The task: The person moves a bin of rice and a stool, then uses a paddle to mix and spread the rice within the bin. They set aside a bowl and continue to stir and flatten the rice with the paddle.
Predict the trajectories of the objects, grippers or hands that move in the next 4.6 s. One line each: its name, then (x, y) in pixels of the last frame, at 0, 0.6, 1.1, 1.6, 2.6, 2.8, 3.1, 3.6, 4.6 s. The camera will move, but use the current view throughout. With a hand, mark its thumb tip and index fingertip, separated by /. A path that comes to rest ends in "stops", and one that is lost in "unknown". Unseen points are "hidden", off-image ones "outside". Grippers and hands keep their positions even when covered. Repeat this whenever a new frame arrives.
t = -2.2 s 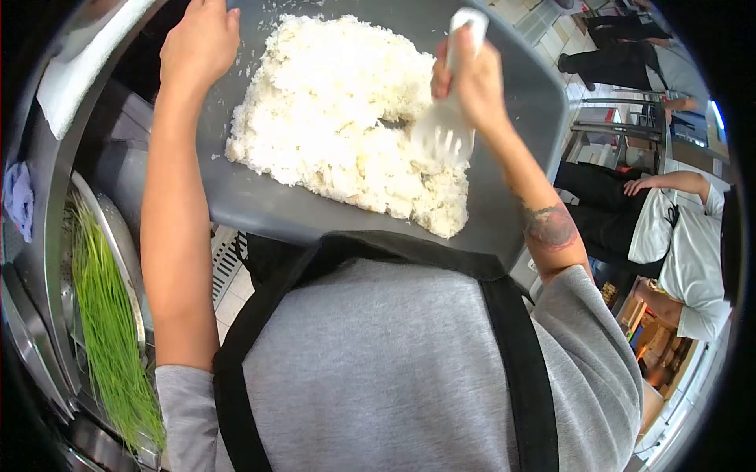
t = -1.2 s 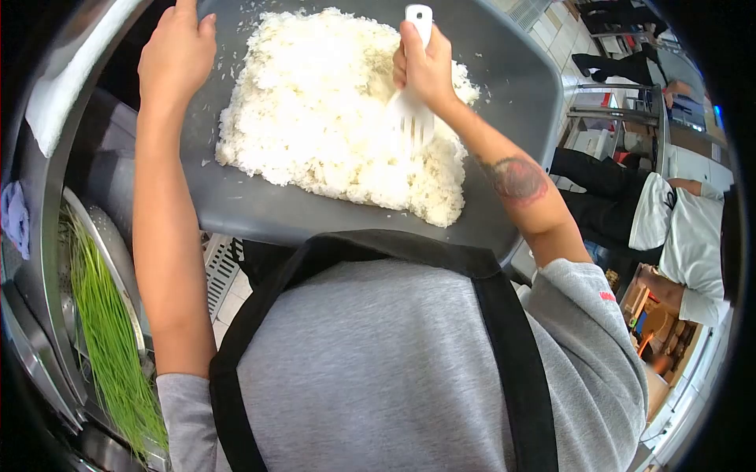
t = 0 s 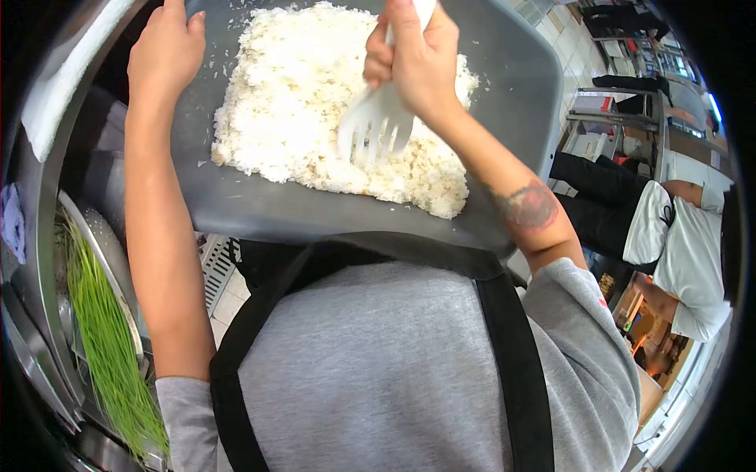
white slotted rice paddle: (391, 83) (452, 67) (464, 157) (426, 157) (529, 115) (385, 93) (501, 73) (456, 68) (439, 61)
gray plastic bin of rice: (363, 114) (362, 116) (366, 115) (385, 135) (385, 123) (386, 129) (380, 123) stops
right hand: (385, 3)/(379, 22) (462, 3)/(456, 12) (467, 94)/(463, 100) (466, 93)/(455, 100) (623, 97)/(549, 62) (396, 50)/(372, 65) (626, 41)/(531, 2) outside outside/(442, 4)

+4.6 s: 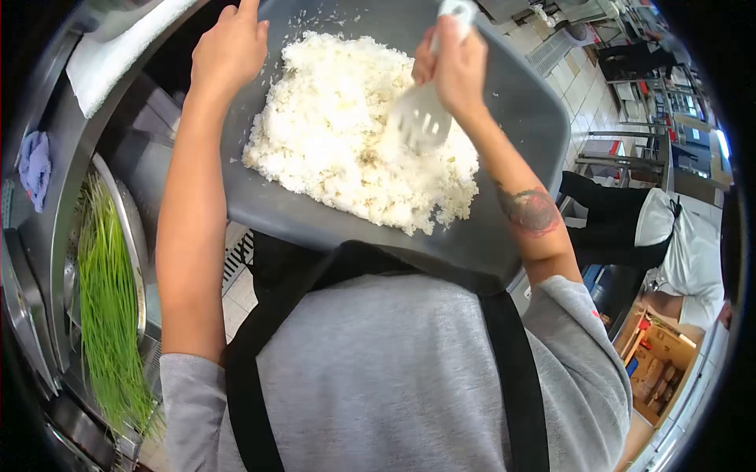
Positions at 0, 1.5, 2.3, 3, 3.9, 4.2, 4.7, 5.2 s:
white slotted rice paddle: (435, 83) (428, 61) (514, 118) (434, 95) (406, 60) (410, 76) (428, 96) (409, 89)
right hand: (456, 17)/(437, 37) (466, 10)/(440, 20) (555, 95)/(540, 94) (501, 72)/(467, 73) (442, 27)/(402, 51) (451, 24)/(405, 51) (444, 42)/(424, 75) (424, 32)/(404, 61)

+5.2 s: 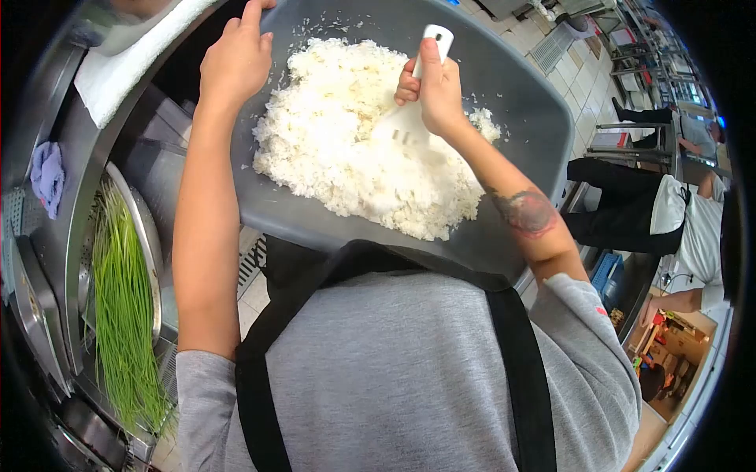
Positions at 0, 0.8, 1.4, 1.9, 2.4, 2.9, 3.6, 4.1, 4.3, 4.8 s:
white slotted rice paddle: (416, 94) (346, 73) (308, 64) (330, 88) (393, 75) (396, 42) (432, 54) (448, 66) (414, 99) (413, 66)
right hand: (428, 36)/(409, 65) (357, 10)/(327, 49) outside/(301, 35) (312, 37)/(318, 68) (408, 16)/(390, 47) outside/(402, 20) (473, 20)/(440, 33) (533, 20)/(470, 33) (466, 62)/(420, 90) (436, 31)/(405, 64)

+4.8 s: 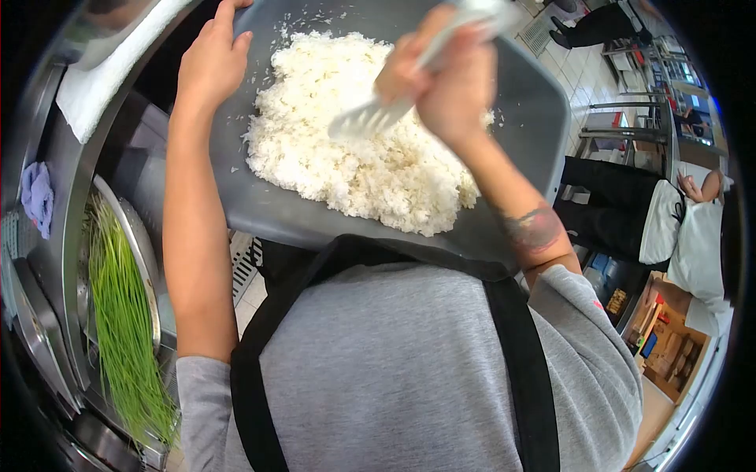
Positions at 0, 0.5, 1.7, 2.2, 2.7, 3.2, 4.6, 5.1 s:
white slotted rice paddle: (413, 73) (410, 78) (360, 93) (526, 85) (480, 80) (389, 54) (382, 73) (410, 108)
right hand: (442, 36)/(404, 68) (511, 18)/(438, 35) (398, 24)/(365, 61) (566, 60)/(538, 63) (521, 46)/(501, 52) (426, 7)/(397, 25) (436, 22)/(370, 56) (467, 61)/(409, 98)

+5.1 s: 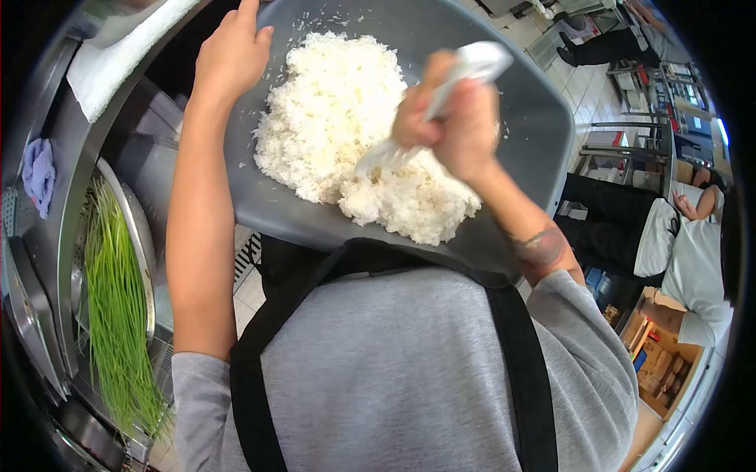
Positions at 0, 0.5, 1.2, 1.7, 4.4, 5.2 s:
white slotted rice paddle: (428, 112) (464, 96) (430, 106) stops
gray plastic bin of rice: (395, 130) (398, 128) (407, 113) (414, 114) hidden (417, 123)
right hand: (485, 72)/(426, 103) (518, 60)/(472, 75) (600, 199)/(593, 111) (595, 430)/(610, 452) (544, 398)/(626, 416) (573, 415)/(581, 442)

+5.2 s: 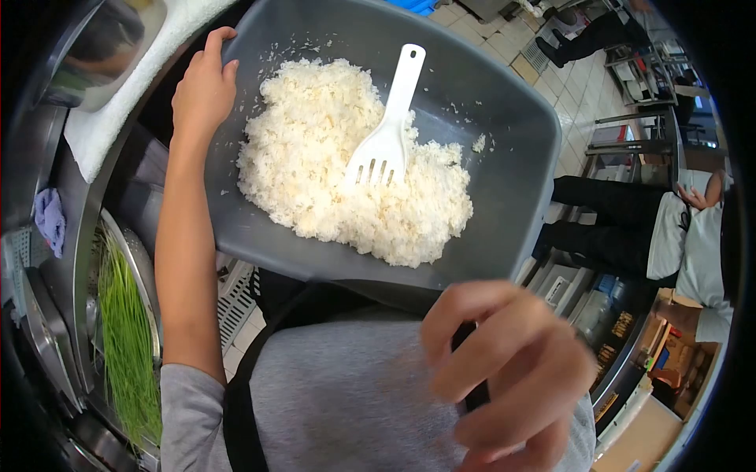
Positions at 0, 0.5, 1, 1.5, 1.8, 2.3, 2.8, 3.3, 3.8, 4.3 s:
white slotted rice paddle: (391, 123) (391, 123) (354, 138) (363, 209) (344, 175) (310, 158) (343, 141) (342, 199) (302, 195) (299, 161)
gray plastic bin of rice: (380, 142) (379, 155) (374, 164) (369, 173) (372, 171) (370, 170) (368, 169) (371, 155) stops
right hand: outside (417, 123)/(440, 105) (338, 100)/(327, 113) (363, 167)/(353, 194) (351, 149)/(331, 179) (332, 82)/(299, 122) (340, 58)/(324, 98) (322, 154)/(329, 182) (285, 171)/(291, 187) (287, 119)/(287, 137)

